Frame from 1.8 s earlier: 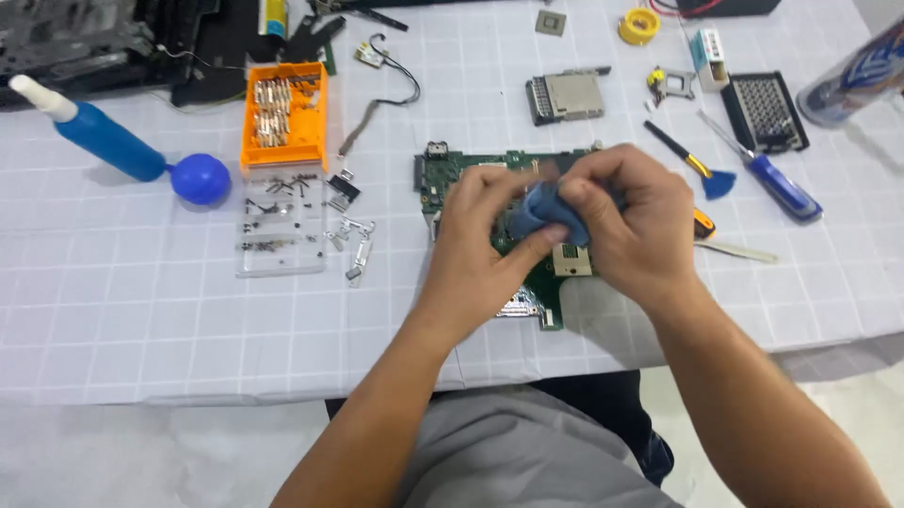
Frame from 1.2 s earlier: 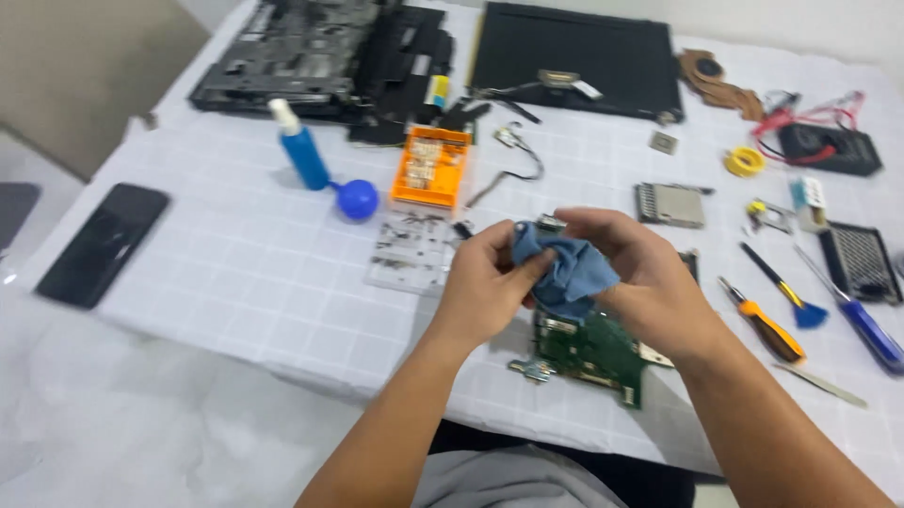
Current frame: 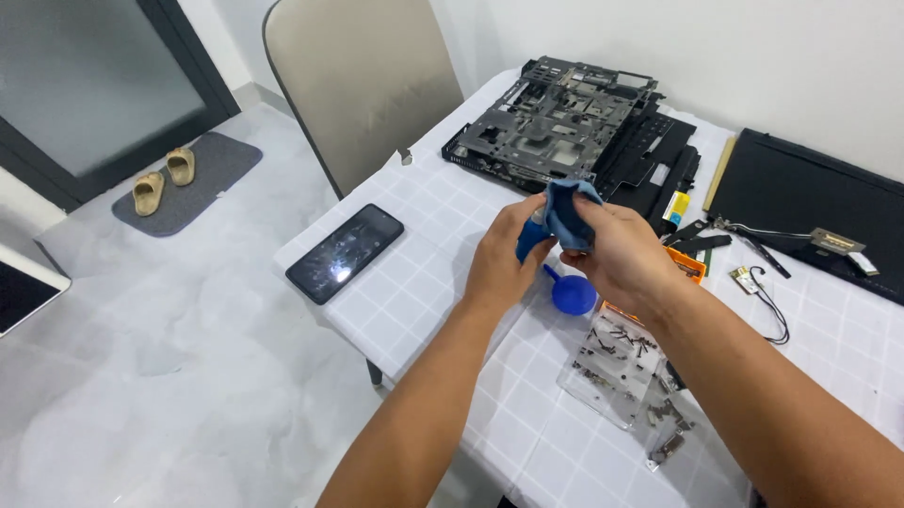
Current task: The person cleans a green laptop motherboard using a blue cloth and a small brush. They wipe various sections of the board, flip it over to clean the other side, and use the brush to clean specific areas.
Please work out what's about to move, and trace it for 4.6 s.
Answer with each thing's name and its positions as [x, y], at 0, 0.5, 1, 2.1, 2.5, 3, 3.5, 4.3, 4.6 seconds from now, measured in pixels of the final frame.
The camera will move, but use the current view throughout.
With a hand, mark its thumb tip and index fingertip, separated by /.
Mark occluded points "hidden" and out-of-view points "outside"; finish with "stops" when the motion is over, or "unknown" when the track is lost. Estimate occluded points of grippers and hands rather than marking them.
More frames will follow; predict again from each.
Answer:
blue cloth: [571, 212] [567, 220] [603, 227] outside outside outside stops
blue spray bottle: [533, 236] [536, 239] [541, 236] [549, 255] stops
left hand: [549, 239]/[545, 198] [543, 244]/[547, 199] [561, 241]/[551, 200] outside outside outside outside outside outside
right hand: [575, 192]/[563, 212] [574, 204]/[556, 222] [620, 211]/[604, 222] outside outside outside outside outside outside

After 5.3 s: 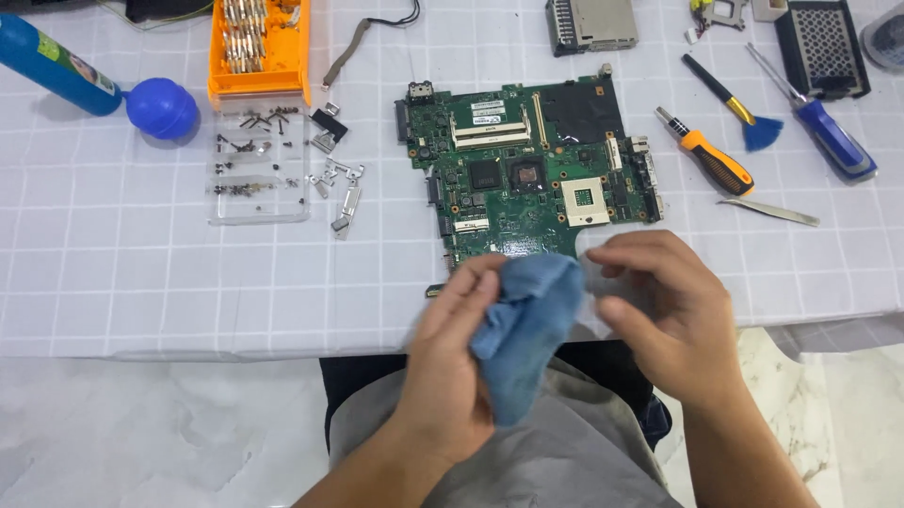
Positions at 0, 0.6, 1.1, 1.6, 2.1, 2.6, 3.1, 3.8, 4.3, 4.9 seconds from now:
blue cloth: [527, 327] [585, 336] [581, 331] [543, 305] [519, 308] [519, 308] [520, 307] [617, 284] [641, 205] [644, 195]
green laptop motherboard: [523, 174] [523, 174] [523, 174] [523, 174] [523, 174] [528, 181] [522, 185] [541, 174] [518, 192] [522, 194]
metal tweezers: [771, 210] [771, 210] [771, 210] [771, 210] [767, 223] [636, 292] hidden hidden hidden hidden
left hand: [492, 280]/[507, 266] [538, 289]/[543, 319] [544, 294]/[552, 299] [550, 348]/[521, 334] [504, 193]/[505, 139] [555, 158]/[526, 66] [564, 87]/[511, 80] [509, 65]/[489, 76] [421, 160]/[412, 143] [424, 82]/[400, 47]
right hand: [603, 299]/[593, 254] [637, 266]/[640, 302] [621, 278]/[613, 298] [751, 230]/[757, 196] [744, 236]/[736, 217] [552, 330]/[599, 260] [553, 288]/[572, 266] [651, 236]/[663, 231] [627, 161]/[622, 147] [652, 52]/outside

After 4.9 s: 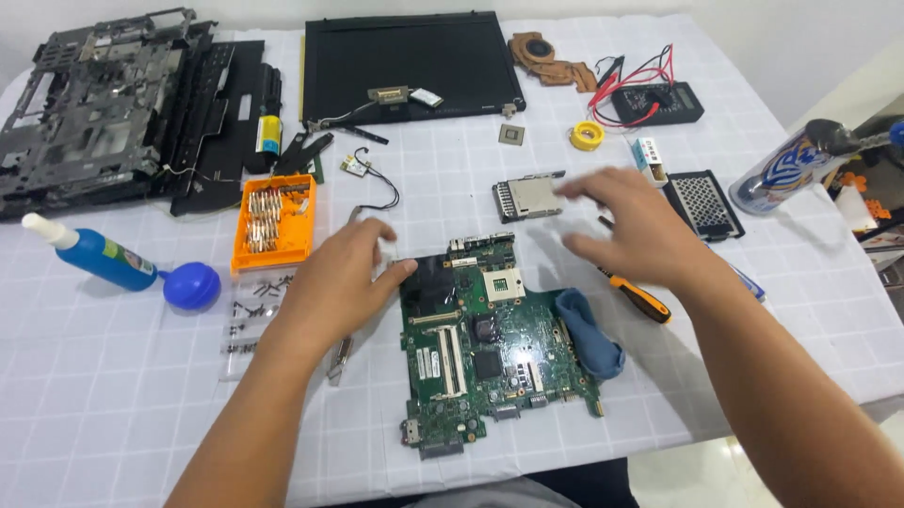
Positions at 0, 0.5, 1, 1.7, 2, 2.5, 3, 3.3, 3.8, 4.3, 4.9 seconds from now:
blue cloth: [589, 334] [589, 334] [589, 334] [589, 334] [589, 334] [589, 334] [605, 335] [628, 331] [616, 302] [631, 308] [637, 375]
small square processor chip: [511, 134] [511, 134] [511, 132] [408, 147] [397, 154] stops
silver metal card slot cage: [528, 198] [506, 179] [468, 190] stops
left hand: [406, 267]/[388, 241] [401, 275]/[402, 234] [344, 244]/[353, 223] [349, 250]/[348, 234] [355, 245]/[349, 222] [393, 255]/[396, 239] [432, 269]/[450, 271] [539, 367]/[491, 337] [620, 296]/[611, 288] [621, 285]/[614, 265] [608, 367]/[586, 381]
right hand: [566, 238]/[558, 192] [506, 203]/[489, 139] [510, 144]/[508, 101] [411, 151]/[395, 112] [401, 156]/[395, 124] [530, 255]/[537, 250] [636, 361]/[633, 353] [672, 342]/[654, 328] [654, 291]/[665, 283] [685, 294]/[690, 291] [690, 344]/[709, 382]

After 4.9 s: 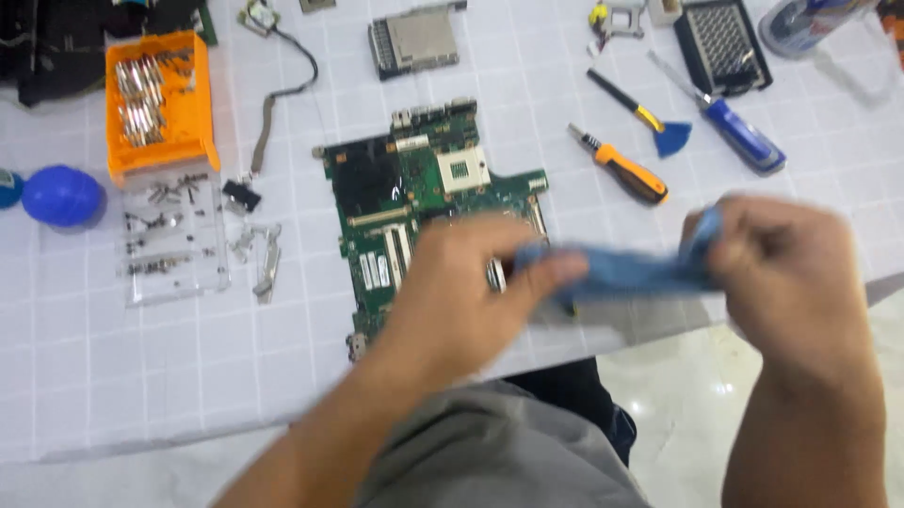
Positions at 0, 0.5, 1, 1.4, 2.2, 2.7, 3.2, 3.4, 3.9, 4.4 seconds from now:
blue cloth: [621, 270] [596, 229] [573, 200] [566, 195] [583, 211] [584, 205] [573, 199] [569, 193] [558, 190] [554, 190]
green laptop motherboard: [424, 219] [424, 219] [424, 219] [445, 229] [442, 230] [447, 236] [449, 232] [448, 233] [449, 235] [448, 227]
metal tweezers: hidden hidden [607, 205] [593, 204] [621, 205] [639, 205] [619, 177] [603, 181] [590, 185] [587, 189]
left hand: [581, 266]/[554, 283] [541, 236]/[536, 229] [545, 176]/[567, 125] [493, 190]/[512, 158] [507, 203]/[484, 167] [504, 192]/[473, 162] [500, 160]/[504, 144] [538, 160]/[527, 166] [529, 148]/[555, 165] [506, 145]/[534, 128]
right hand: [692, 226]/[710, 272] [641, 215]/[690, 149] [594, 200]/[590, 194] [573, 199]/[568, 190] [605, 205]/[604, 197] [610, 193]/[609, 191] [599, 181]/[613, 162] [589, 185]/[597, 179] [572, 184]/[572, 180] [567, 185]/[569, 183]

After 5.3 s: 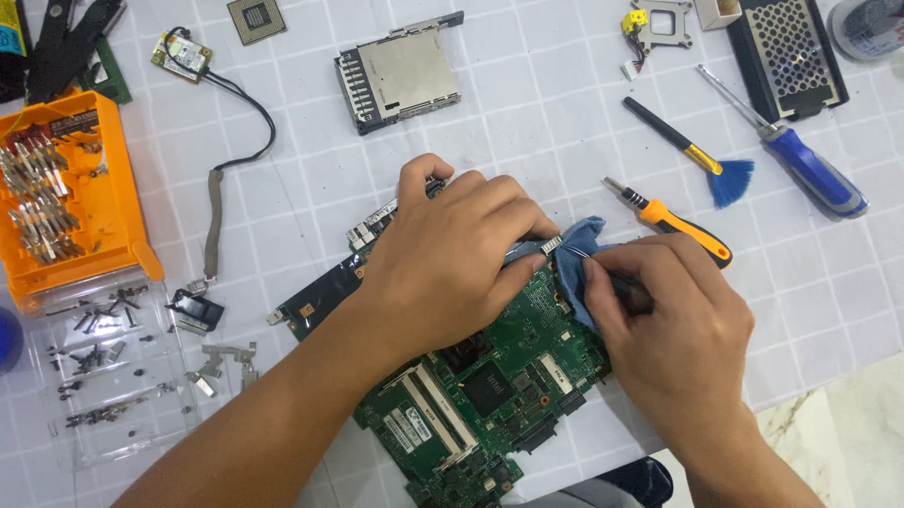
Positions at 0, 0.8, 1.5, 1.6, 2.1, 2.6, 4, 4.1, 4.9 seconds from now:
blue cloth: [576, 265] [575, 260] [576, 262] [576, 262] [573, 256] [572, 265] [584, 287] stops
right hand: [599, 254]/[602, 264] [599, 245]/[604, 274] [595, 256]/[601, 271] [595, 255]/[601, 270] [587, 260]/[605, 290] [591, 257]/[611, 281] [576, 253]/[587, 282] stops

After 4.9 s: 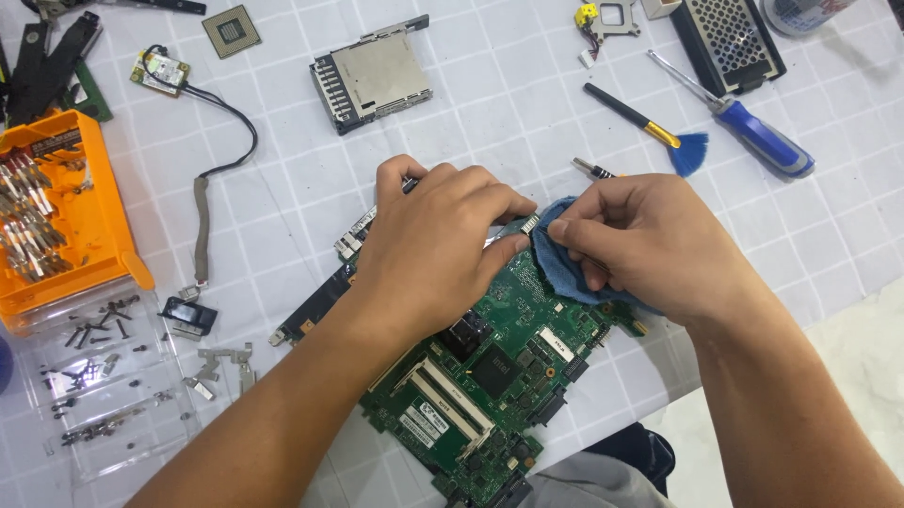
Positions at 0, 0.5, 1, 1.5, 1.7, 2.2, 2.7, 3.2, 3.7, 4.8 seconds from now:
right hand: [550, 225]/[566, 248] [549, 227]/[561, 251] [549, 227]/[570, 256] [553, 231]/[569, 256] [548, 230]/[563, 255] [547, 229]/[557, 249] [556, 234]/[571, 254] [546, 229]/[563, 258] [560, 226]/[584, 257] [572, 223]/[580, 229]

